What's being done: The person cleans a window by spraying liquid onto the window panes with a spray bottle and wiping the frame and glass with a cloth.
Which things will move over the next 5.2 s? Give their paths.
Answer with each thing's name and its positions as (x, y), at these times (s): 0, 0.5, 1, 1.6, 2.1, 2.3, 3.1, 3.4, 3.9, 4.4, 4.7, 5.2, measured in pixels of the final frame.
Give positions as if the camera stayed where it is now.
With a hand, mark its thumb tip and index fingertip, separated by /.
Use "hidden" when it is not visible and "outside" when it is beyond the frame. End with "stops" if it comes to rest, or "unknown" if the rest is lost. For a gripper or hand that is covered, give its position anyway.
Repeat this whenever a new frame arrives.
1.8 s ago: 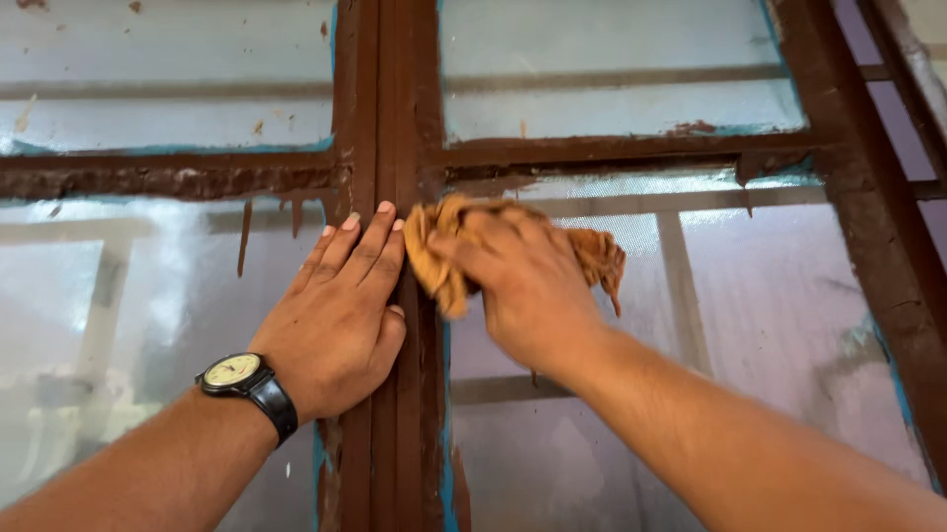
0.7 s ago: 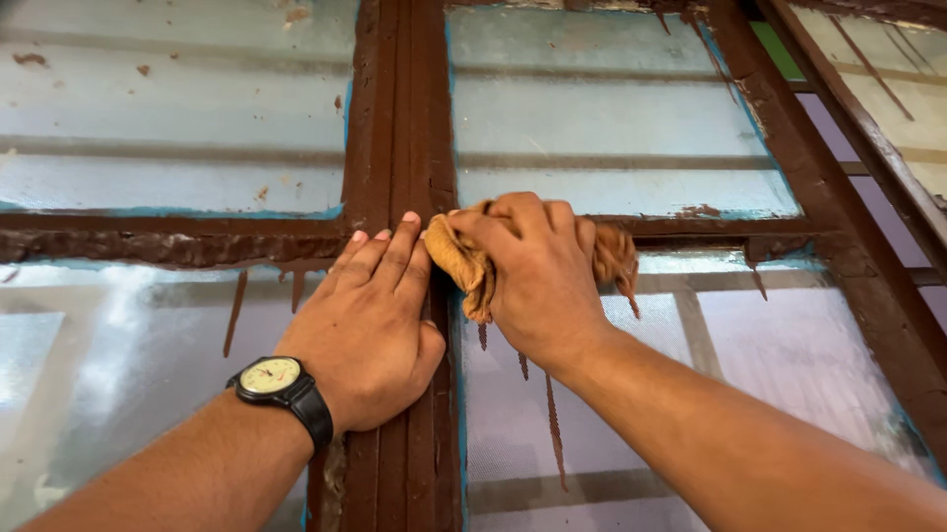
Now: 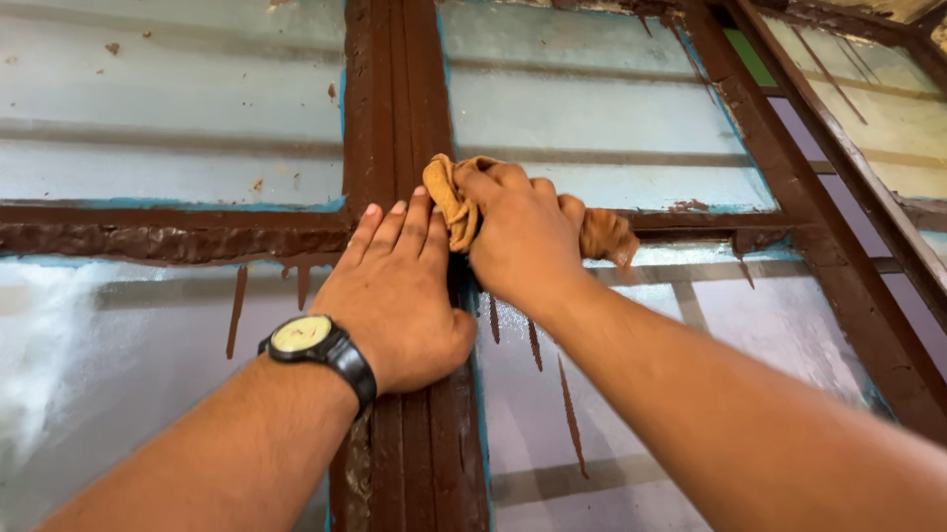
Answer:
orange-brown cleaning cloth: (515, 214) (526, 206) (522, 198) (529, 196) (532, 195) (540, 182) (635, 173) (630, 203) (695, 193) (693, 180) (721, 192) (710, 169)
left hand: (453, 312)/(432, 202) (445, 288)/(429, 200) (452, 286)/(430, 187) (457, 289)/(426, 172) (455, 274)/(426, 168) (456, 275)/(427, 170) (444, 287)/(436, 193) (447, 288)/(451, 206) (506, 275)/(477, 196) (557, 276)/(530, 196) (566, 267)/(522, 199) (571, 267)/(524, 197)
right hand: (492, 229)/(463, 180) (496, 215)/(467, 174) (495, 220)/(465, 173) (518, 215)/(467, 169) (520, 200)/(474, 173) (510, 195)/(471, 155) (617, 186)/(569, 145) (628, 211)/(572, 191) (677, 203)/(630, 186) (678, 198)/(635, 155) (695, 204)/(662, 181) (740, 193)/(699, 153)

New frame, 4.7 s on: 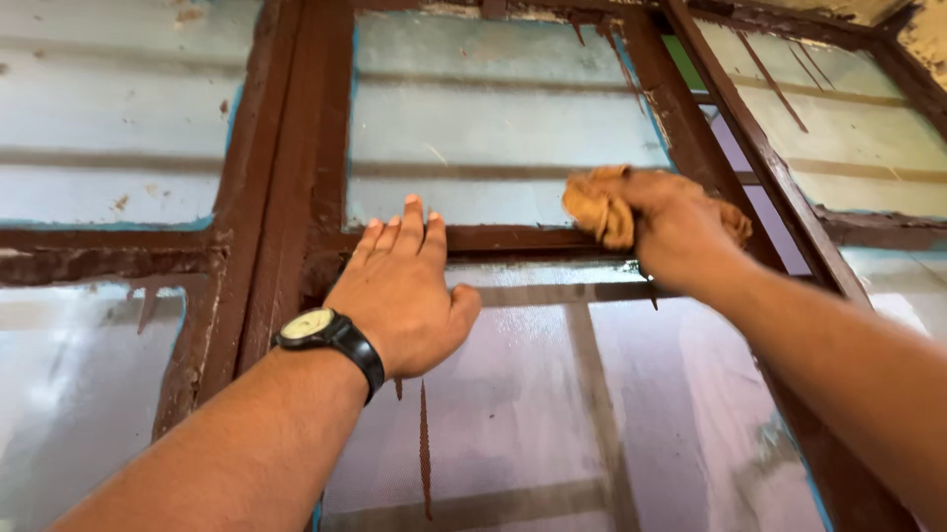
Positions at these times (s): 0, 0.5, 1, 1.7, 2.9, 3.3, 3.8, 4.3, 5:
orange-brown cleaning cloth: (639, 207) (639, 182) (647, 167) (663, 191) (639, 208) (624, 188) (551, 176) (450, 168) (424, 215)
left hand: (459, 287)/(425, 215) (465, 287)/(425, 213) (490, 298)/(452, 222) (507, 298)/(469, 230) (482, 293)/(451, 218) (417, 297)/(391, 219) (362, 294)/(340, 210) (333, 310)/(314, 218) (300, 280)/(293, 214)
right hand: (614, 219)/(579, 195) (669, 207)/(627, 165) (677, 188)/(642, 155) (666, 205)/(642, 174) (608, 222)/(590, 194) (585, 199)/(567, 158) (519, 183)/(498, 148) (418, 185)/(396, 144) (386, 225)/(356, 224)

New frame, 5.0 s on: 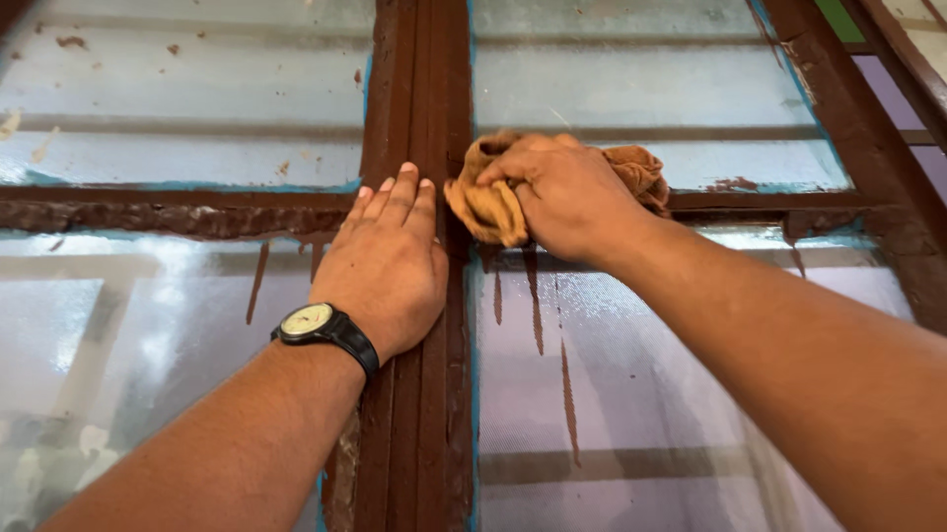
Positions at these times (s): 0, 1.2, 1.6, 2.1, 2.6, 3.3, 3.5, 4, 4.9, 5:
orange-brown cleaning cloth: (545, 180) (707, 193) (767, 194) (829, 216) (882, 245) outside (943, 380) outside outside outside
left hand: (429, 242)/(420, 180) (567, 273)/(551, 199) (605, 276)/(586, 194) (654, 275)/(624, 202) (713, 344)/(682, 264) (752, 466)/(708, 361) (753, 488)/(706, 379) outside/(672, 459) outside outside
right hand: (509, 190)/(477, 190) (699, 219)/(666, 185) (792, 210)/(755, 182) (846, 234)/(808, 200) (891, 286)/(848, 239) outside/(942, 389) outside/(928, 359) outside outside outside

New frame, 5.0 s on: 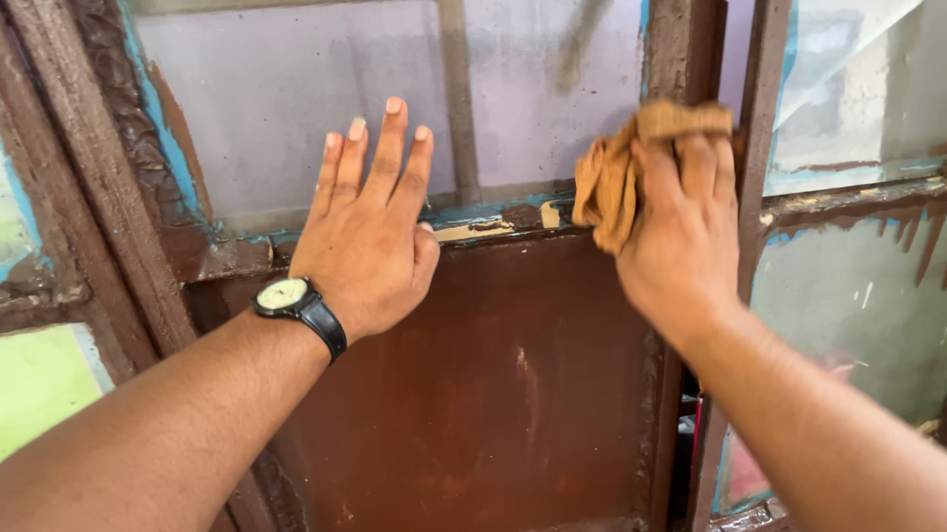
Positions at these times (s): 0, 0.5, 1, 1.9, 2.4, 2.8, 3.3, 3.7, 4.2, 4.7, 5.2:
orange-brown cleaning cloth: (647, 163) (635, 197) (632, 218) (519, 179) (420, 237) (364, 248) (281, 251) (252, 288) (236, 302) (254, 324) (309, 311)
left hand: (416, 228)/(417, 133) (396, 267)/(403, 177) (395, 299)/(399, 212) (341, 327)/(343, 234) (266, 327)/(254, 231) (217, 328)/(195, 220) (167, 297)/(152, 187) (157, 295)/(151, 195) (160, 300)/(148, 207) (159, 310)/(152, 217) (178, 341)/(174, 248)
right hand: (626, 210)/(641, 149) (633, 234)/(639, 174) (622, 255)/(610, 197) (543, 224)/(489, 181) (428, 260)/(369, 202) (368, 260)/(311, 230) (266, 272)/(212, 238) (220, 315)/(172, 279) (222, 325)/(185, 290) (238, 347)/(192, 319) (309, 331)/(271, 307)

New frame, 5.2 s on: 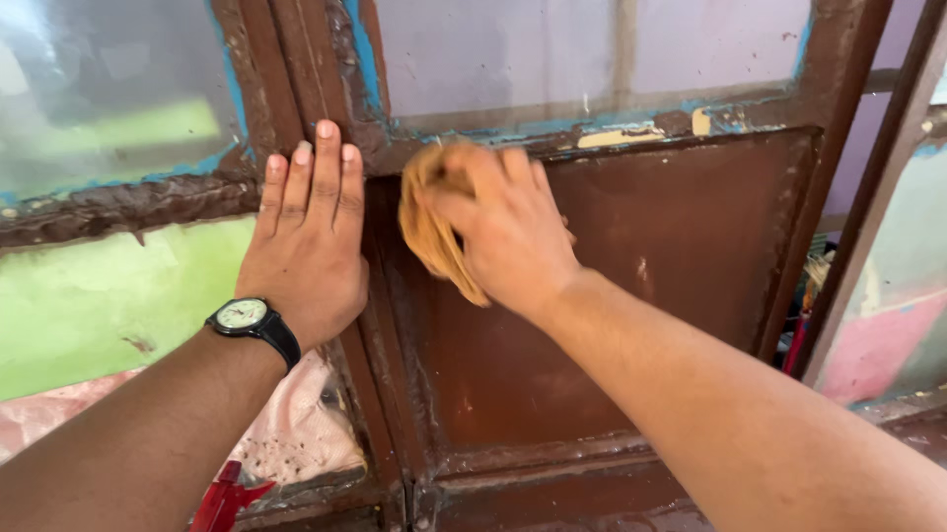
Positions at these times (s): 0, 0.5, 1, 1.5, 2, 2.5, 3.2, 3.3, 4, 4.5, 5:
orange-brown cleaning cloth: (462, 216) (431, 155) (636, 161) (747, 93) (754, 77) outside outside outside outside outside outside
left hand: (341, 240)/(343, 151) (352, 240)/(353, 145) (443, 232)/(450, 133) (522, 203)/(504, 110) (596, 175)/(596, 79) (579, 109)/outside (571, 28)/outside (580, 13)/outside outside outside outside
right hand: (461, 235)/(428, 210) (430, 185)/(401, 153) (627, 174)/(609, 151) (741, 114)/(723, 76) (768, 108)/(739, 63) (752, 26)/outside outside outside outside outside outside

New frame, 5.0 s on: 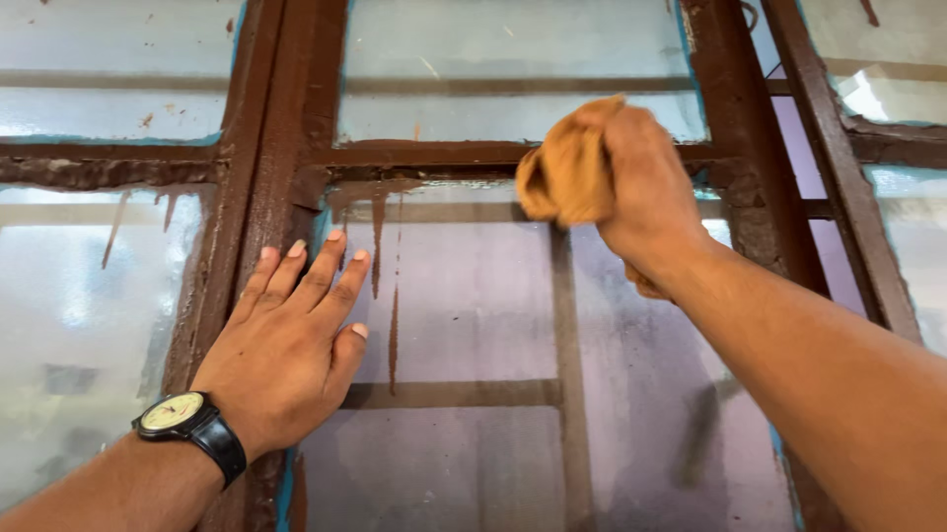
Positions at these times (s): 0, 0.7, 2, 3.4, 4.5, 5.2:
orange-brown cleaning cloth: (580, 166) (412, 171) (335, 157) (355, 90) (444, 123) (525, 99)
left hand: (352, 329)/(360, 246) (327, 286)/(310, 195) (304, 268)/(295, 213) (315, 234)/(314, 142) (360, 212)/(349, 135) (442, 208)/(422, 138)
right hand: (592, 165)/(579, 128) (419, 172)/(390, 139) (320, 193)/(295, 124) (361, 102)/(331, 67) (454, 124)/(437, 100) (522, 112)/(508, 79)

